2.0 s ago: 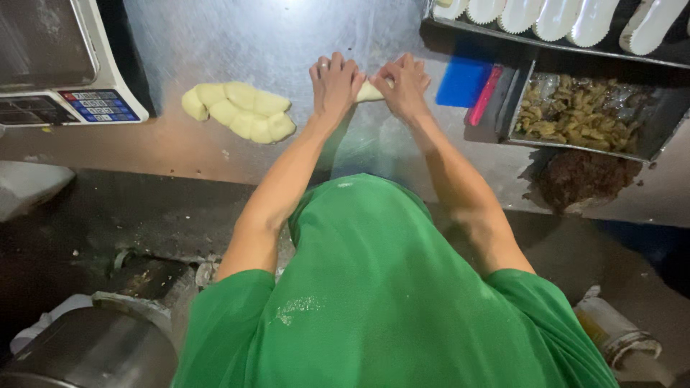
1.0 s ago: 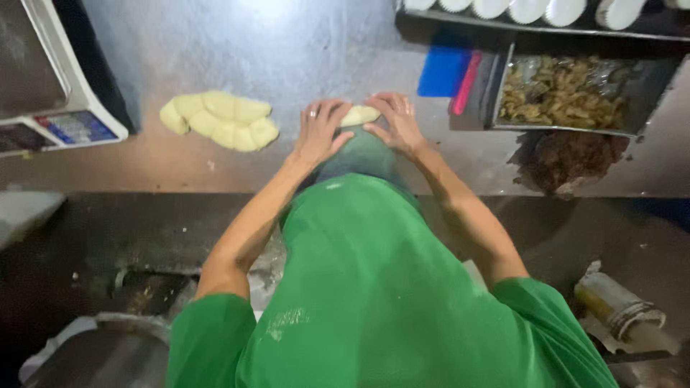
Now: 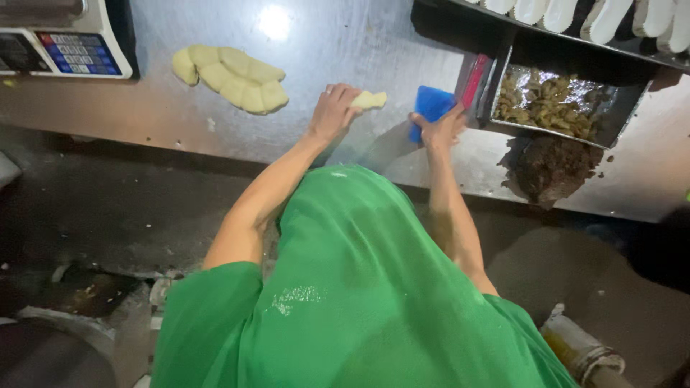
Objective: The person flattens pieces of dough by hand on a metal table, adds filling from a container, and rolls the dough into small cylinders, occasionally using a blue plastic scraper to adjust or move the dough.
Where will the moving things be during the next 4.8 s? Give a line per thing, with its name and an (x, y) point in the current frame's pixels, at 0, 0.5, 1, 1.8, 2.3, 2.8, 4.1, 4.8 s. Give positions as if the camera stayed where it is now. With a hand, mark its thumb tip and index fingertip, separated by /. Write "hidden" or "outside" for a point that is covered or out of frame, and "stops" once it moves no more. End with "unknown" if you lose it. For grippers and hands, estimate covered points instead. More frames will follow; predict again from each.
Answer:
rolled dough cylinder: (367, 100) (365, 86) (349, 77) (361, 87) (342, 98) (341, 111) outside outside
blue plastic scraper: (431, 111) (387, 80) (362, 76) (416, 70) (406, 71) stops
left hand: (359, 111)/(360, 91) (358, 90)/(358, 77) (347, 90)/(338, 49) (319, 120)/(321, 115) (310, 120)/(316, 114) (313, 118)/(319, 109) (312, 120)/(316, 108) (255, 92)/(221, 54)
right hand: (413, 116)/(460, 99) (389, 89)/(415, 57) (370, 84)/(392, 50) (425, 69)/(445, 43) (339, 99)/(355, 93) (342, 123)/(346, 102) outside (290, 59)/(293, 56)

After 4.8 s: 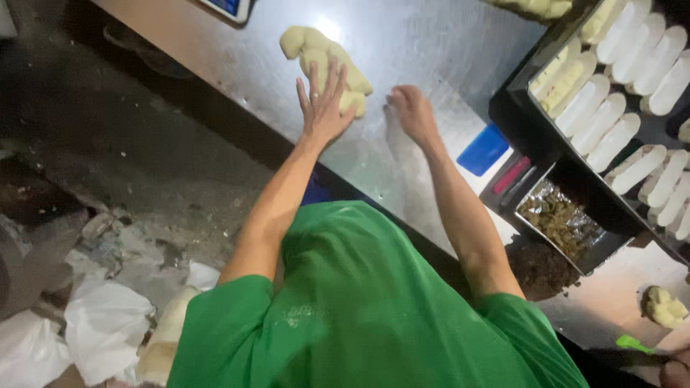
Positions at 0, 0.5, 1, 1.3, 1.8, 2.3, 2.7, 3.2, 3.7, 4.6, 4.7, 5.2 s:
pale dough piece: (358, 82) (383, 114) (472, 166) (471, 189) (424, 149) (390, 119) (389, 129) (370, 148) (390, 133) (387, 133) (386, 136) (394, 138)
left hand: (353, 110)/(343, 64) (356, 122)/(342, 66) (452, 152)/(458, 143) (460, 172)/(451, 163) (334, 119)/(341, 116) (382, 163)/(390, 134) (374, 145)/(390, 121) (362, 142)/(372, 118) (371, 170)/(387, 140) (374, 178)/(385, 148) (376, 179)/(387, 148) (376, 182)/(390, 154)
right hand: (397, 94)/(398, 92) (383, 98)/(391, 79) (467, 175)/(492, 152) (474, 190)/(471, 178) (446, 156)/(450, 152) (395, 144)/(393, 131) (378, 161)/(384, 140) (377, 145)/(387, 124) (376, 179)/(393, 156) (517, 232)/(518, 234) (502, 232)/(517, 234) (552, 240)/(549, 236)

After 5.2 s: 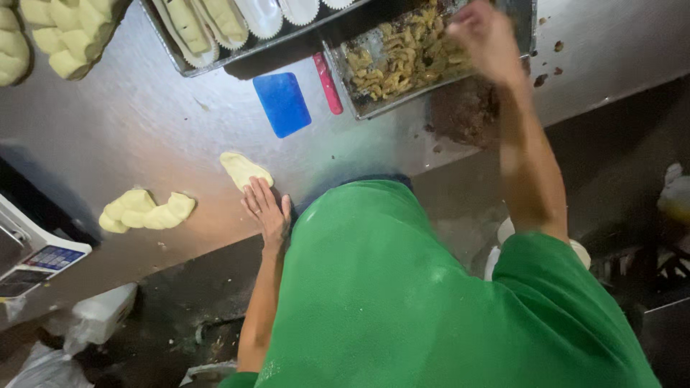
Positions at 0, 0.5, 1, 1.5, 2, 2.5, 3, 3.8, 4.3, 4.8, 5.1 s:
pale dough piece: (246, 172) (251, 171) (250, 176) (246, 175) (243, 174) (263, 176) (265, 167) (272, 155) (272, 155) (275, 156) (278, 157)
yellow-brown filling strips: hidden hidden hidden hidden hidden (388, 59) (368, 43) (273, 166) (280, 162) (280, 174) (282, 174)
left hand: (287, 197)/(260, 180) (291, 196)/(266, 178) (289, 196)/(266, 180) (285, 196)/(263, 180) (283, 193)/(260, 177) (302, 192)/(279, 179) (305, 183)/(281, 172) (276, 179)/(264, 169) (285, 167)/(273, 162) (288, 168)/(280, 168) (293, 170)/(284, 167)
right hand: (451, 29)/(451, 27) (450, 67)/(455, 43) (458, 47)/(492, 24) (461, 18)/(459, 8) (403, 79)/(402, 64) (389, 63)/(396, 54) (369, 34)/(375, 24) (294, 155)/(289, 149) (299, 146)/(298, 145) (302, 146)/(309, 141) (299, 136)/(303, 134)

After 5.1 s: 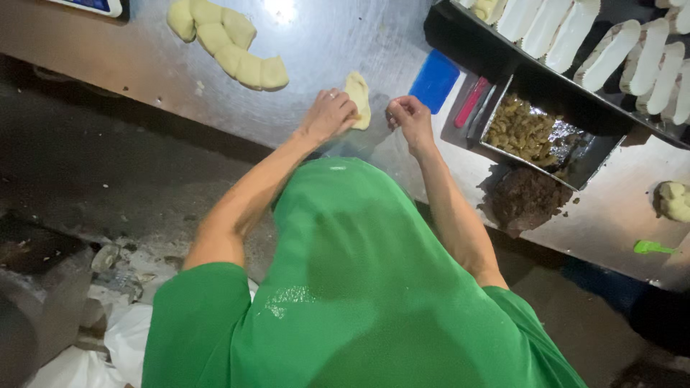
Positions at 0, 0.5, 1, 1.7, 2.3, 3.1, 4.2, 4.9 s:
pale dough piece: (358, 100) (363, 103) (354, 96) (374, 94) (374, 94) (374, 94) (372, 92) (372, 100)
yellow-brown filling strips: (356, 116) (361, 113) (354, 105) (365, 102) (375, 99) (375, 99) hidden hidden
small lump of dark brown paste: hidden hidden hidden (511, 220) (526, 212) (387, 122) (373, 94) (367, 109)
left hand: (355, 121)/(353, 112) (350, 123)/(354, 91) (344, 111)/(348, 93) (395, 112)/(398, 108) (374, 129)/(375, 125) (331, 121)/(332, 116) (367, 105)/(369, 80) (365, 118)/(366, 101)
right hand: (392, 104)/(392, 105) (371, 102)/(372, 101) (386, 107)/(383, 109) (514, 216)/(515, 217) (534, 212)/(535, 208) (386, 120)/(382, 110) (374, 103)/(374, 90) (374, 114)/(370, 101)

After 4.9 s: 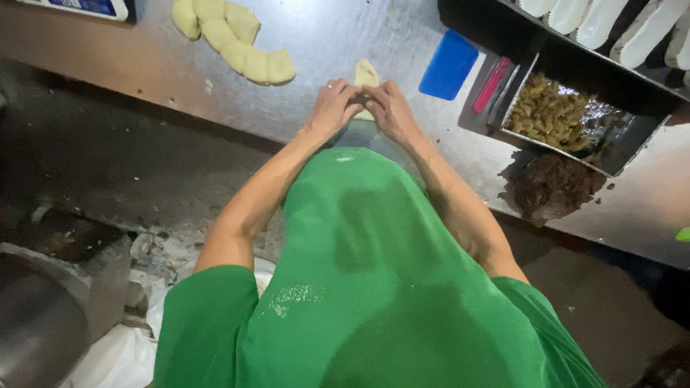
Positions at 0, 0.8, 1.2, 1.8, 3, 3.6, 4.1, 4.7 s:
left hand: (361, 108)/(360, 90) (359, 119)/(361, 101) (359, 115)/(360, 103) (355, 118)/(356, 110) (362, 109)/(361, 97) (358, 113)/(359, 105) (360, 101)/(354, 96) (348, 99)/(342, 67)
right hand: (369, 104)/(364, 90) (368, 114)/(367, 104) (370, 113)/(367, 107) (368, 117)/(367, 111) (378, 112)/(380, 100) (368, 120)/(368, 104) (363, 94)/(369, 90) (371, 91)/(381, 75)

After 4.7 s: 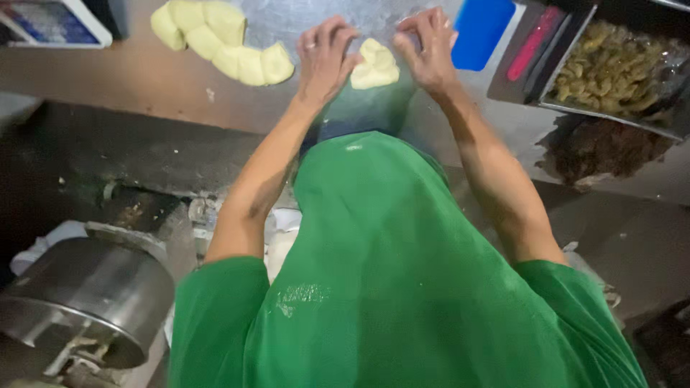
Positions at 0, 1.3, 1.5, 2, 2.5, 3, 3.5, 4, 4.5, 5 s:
pale dough piece: (374, 66) (371, 51) (370, 48) (372, 58) (368, 57) (370, 51) (372, 53) (373, 54) (386, 48) (377, 56)
left hand: (365, 66)/(352, 30) (364, 27)/outside (352, 14)/outside (364, 19)/outside (346, 31)/outside (366, 69)/(365, 61) (363, 56)/(349, 22) (350, 40)/outside (384, 57)/(380, 46) (371, 42)/outside
right hand: (390, 53)/(400, 30) (374, 25)/(394, 4) (380, 33)/(399, 7) (388, 18)/outside (398, 34)/outside (381, 70)/(381, 64) (383, 56)/(413, 29) (392, 43)/(418, 24) (395, 60)/(400, 54) (390, 45)/(418, 27)

